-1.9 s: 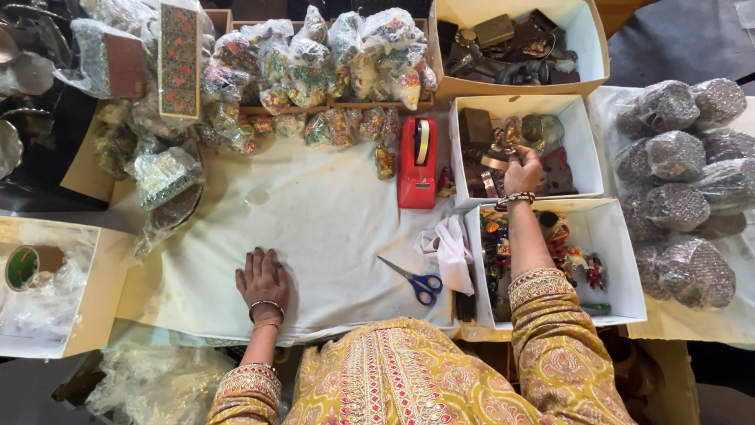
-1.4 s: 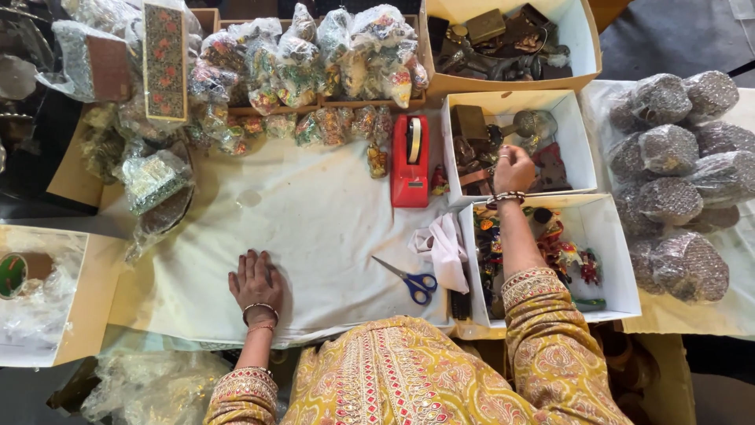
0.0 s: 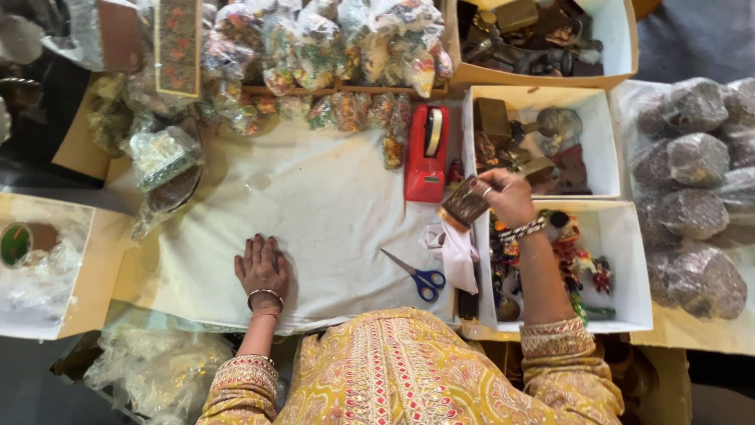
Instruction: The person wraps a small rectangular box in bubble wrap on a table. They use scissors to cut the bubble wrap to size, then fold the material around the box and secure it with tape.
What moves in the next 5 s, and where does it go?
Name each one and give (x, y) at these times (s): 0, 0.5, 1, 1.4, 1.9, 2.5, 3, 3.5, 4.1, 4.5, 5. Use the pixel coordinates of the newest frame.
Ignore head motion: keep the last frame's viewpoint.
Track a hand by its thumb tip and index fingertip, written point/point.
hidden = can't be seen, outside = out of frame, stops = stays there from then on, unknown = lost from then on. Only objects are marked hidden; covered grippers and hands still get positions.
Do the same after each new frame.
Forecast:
small brown rectangular plaque with copper base: (465, 203) (323, 250) (310, 224) (345, 212) stops
clear plastic wrap sheet: hidden hidden hidden hidden (183, 342) (182, 327) (220, 308) (266, 270) (273, 274) (288, 249) (294, 247)
left hand: (279, 257)/(270, 239) (266, 272)/(253, 253) (297, 306)/(287, 280) (234, 322)/(215, 312) (197, 355)/(179, 338) (165, 346)/(169, 349) (207, 344)/(140, 307) (193, 344)/(192, 335) (230, 273)/(251, 254) (228, 258)/(222, 247) (265, 242)/(274, 237)
right hand: (475, 184)/(474, 185) (338, 223)/(338, 221) (340, 229)/(336, 216) (354, 244)/(345, 234) (363, 238)/(354, 230) (299, 264)/(297, 255) (243, 289)/(242, 286) (283, 253)/(281, 250) (298, 291)/(290, 269) (347, 258)/(355, 255) (348, 259)/(337, 219)

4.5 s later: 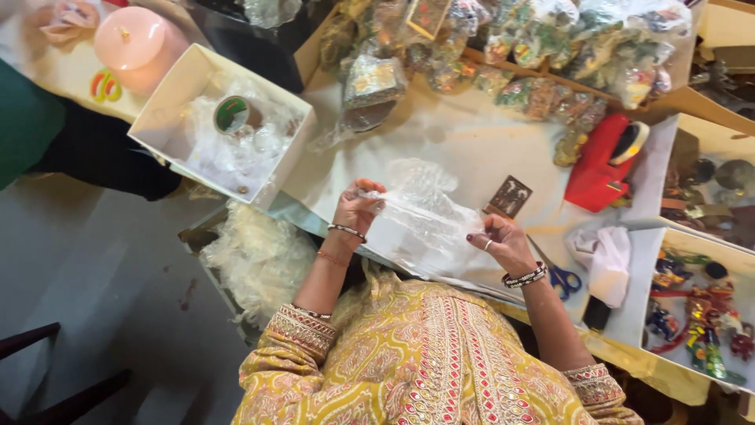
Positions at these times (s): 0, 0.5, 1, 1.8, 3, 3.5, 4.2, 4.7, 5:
clear plastic wrap sheet: (422, 210) (432, 210) (427, 209) (366, 157) (406, 213) (404, 208) (398, 209) (395, 215) (390, 213)
left hand: (372, 197)/(370, 185) (410, 195)/(416, 194) (393, 186)/(401, 182) (421, 197)/(428, 187) (392, 211)/(390, 192) (422, 224)/(425, 220) (428, 221)/(424, 216) (427, 227)/(423, 223) (421, 223)/(416, 220)
right hand: (469, 239)/(477, 239) (481, 239)/(481, 199) (492, 239)/(498, 234) (505, 205)/(506, 202) (433, 264)/(430, 225) (448, 250)/(449, 231) (645, 324)/(551, 225) unknown

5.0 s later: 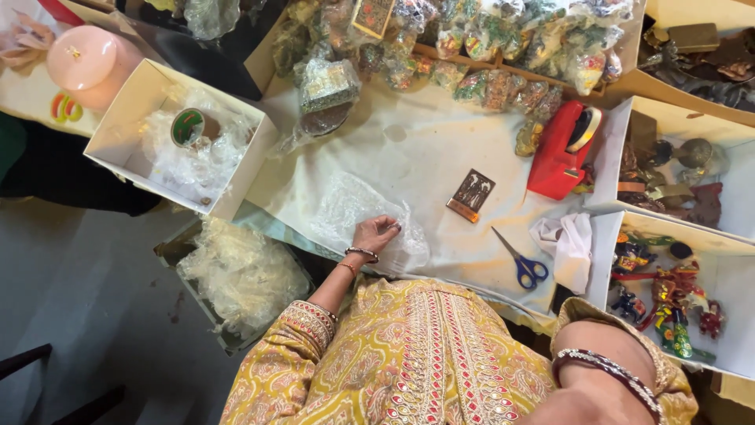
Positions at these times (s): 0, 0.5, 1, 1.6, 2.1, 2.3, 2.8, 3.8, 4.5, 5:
clear plastic wrap sheet: (368, 218) (373, 226) (395, 235) (395, 237) (398, 194) (394, 179) (364, 185) stops
blue-handled scissors: (520, 261) (520, 261) (520, 261) (520, 261) (520, 261) (520, 261) (520, 261) (523, 252) (525, 263) (464, 259)
left hand: (398, 227)/(395, 225) (412, 218)/(407, 213) (406, 210)/(402, 209) (415, 211)/(411, 211) (391, 224)/(391, 221) (421, 259)/(415, 264) (418, 235)/(408, 200) (416, 239)/(408, 203) (415, 236)/(406, 205) (410, 235)/(409, 231)

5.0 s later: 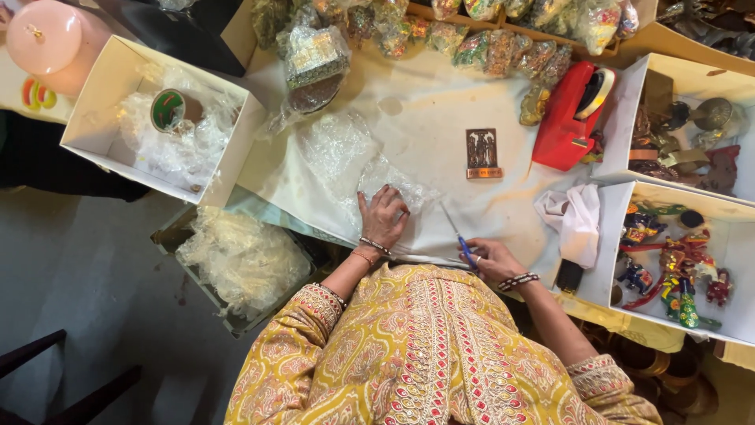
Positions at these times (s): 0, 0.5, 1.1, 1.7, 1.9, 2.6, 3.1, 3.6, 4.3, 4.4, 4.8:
clear plastic wrap sheet: (357, 168) (360, 169) (360, 166) (359, 163) (358, 163) (361, 163) (374, 154) (376, 168) (378, 161) (382, 161) (387, 162)
blue-handled scissors: (461, 241) (431, 224) (424, 219) (417, 207) (416, 207) (432, 183) (426, 184) (443, 184) (444, 179) (452, 177) (461, 173)
left hand: (405, 215)/(404, 211) (405, 216)/(404, 212) (403, 216)/(403, 213) (401, 216)/(401, 211) (401, 216)/(402, 212) (400, 218)/(400, 213) (417, 199)/(420, 174) (364, 201)/(364, 183) (411, 205)/(421, 188) (401, 197)/(410, 180) (405, 204)/(395, 200)
right hand: (464, 257)/(461, 248) (433, 239)/(431, 240) (426, 233)/(427, 234) (416, 220)/(418, 222) (415, 219)/(418, 221) (428, 192)/(426, 193) (431, 201)/(428, 186) (438, 188)/(434, 191) (444, 189)/(438, 180) (451, 190)/(445, 178) (456, 178)/(450, 177)

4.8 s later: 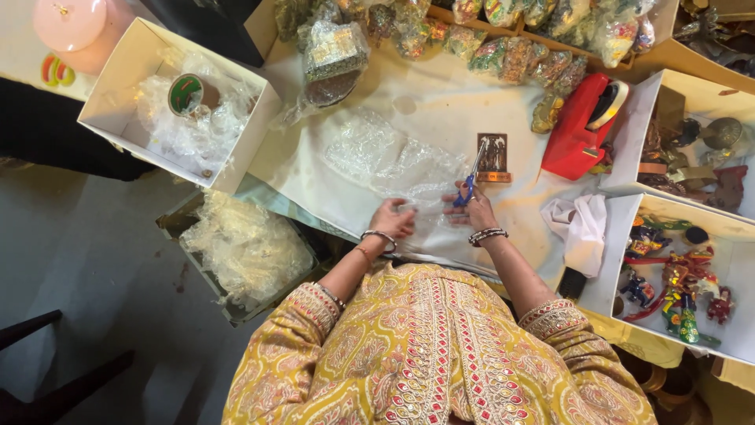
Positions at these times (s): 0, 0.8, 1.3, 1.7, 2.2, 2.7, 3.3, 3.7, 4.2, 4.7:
clear plastic wrap sheet: (395, 165) (411, 188) (413, 201) (411, 205) (394, 198) (401, 200) (335, 120) (359, 171) (351, 179) (373, 189)
blue-handled scissors: (470, 179) (480, 183) (457, 186) (463, 182) (465, 182) (465, 182) (475, 186) (450, 205) (436, 195) (453, 193)
left hand: (410, 207)/(401, 203) (404, 216)/(400, 196) (396, 206)/(399, 198) (384, 179)/(378, 174) (338, 165)/(336, 163) (362, 174)/(362, 173) (376, 128)/(372, 121) (433, 224)/(437, 199) (414, 221)/(411, 177) (353, 170)/(352, 159)
right hand: (463, 185)/(456, 184) (468, 188)/(464, 184) (448, 194)/(449, 186) (453, 189)/(455, 187) (455, 190)/(458, 186) (454, 189)/(457, 185) (468, 190)/(461, 188) (445, 214)/(443, 208) (426, 208)/(429, 195) (445, 201)/(443, 195)

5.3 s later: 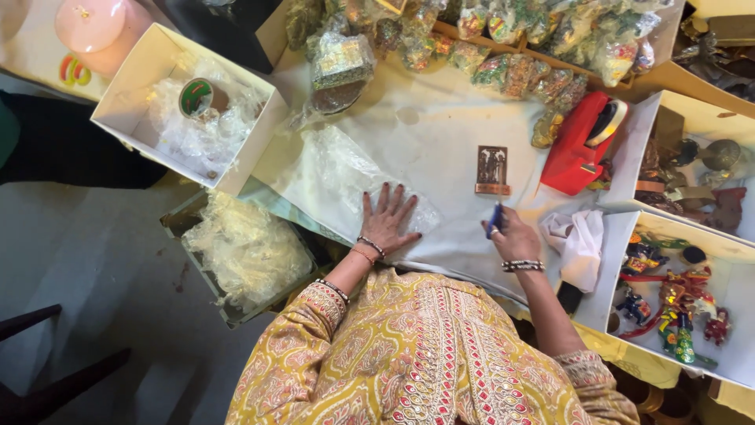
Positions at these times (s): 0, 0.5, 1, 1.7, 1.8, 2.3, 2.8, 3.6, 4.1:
clear plastic wrap sheet: (360, 183) (358, 179) (358, 179) (400, 194) (397, 190) (387, 193) (397, 196) stops
blue-handled scissors: (497, 215) (524, 230) (527, 227) (531, 243) stops
left hand: (419, 237)/(415, 196) (415, 229)/(409, 195) (414, 222)/(410, 191) (435, 210)/(435, 187) (431, 217)/(436, 194) (424, 223)/(426, 208) (379, 192)/(385, 166) (336, 162)/(343, 153) (250, 110)/(222, 87)
right hand: (484, 226)/(501, 208) (514, 251)/(535, 241) (515, 248)/(537, 235) (467, 213)/(467, 202) (444, 212)/(443, 199) (425, 220)/(424, 193) (425, 230)/(433, 200) stops

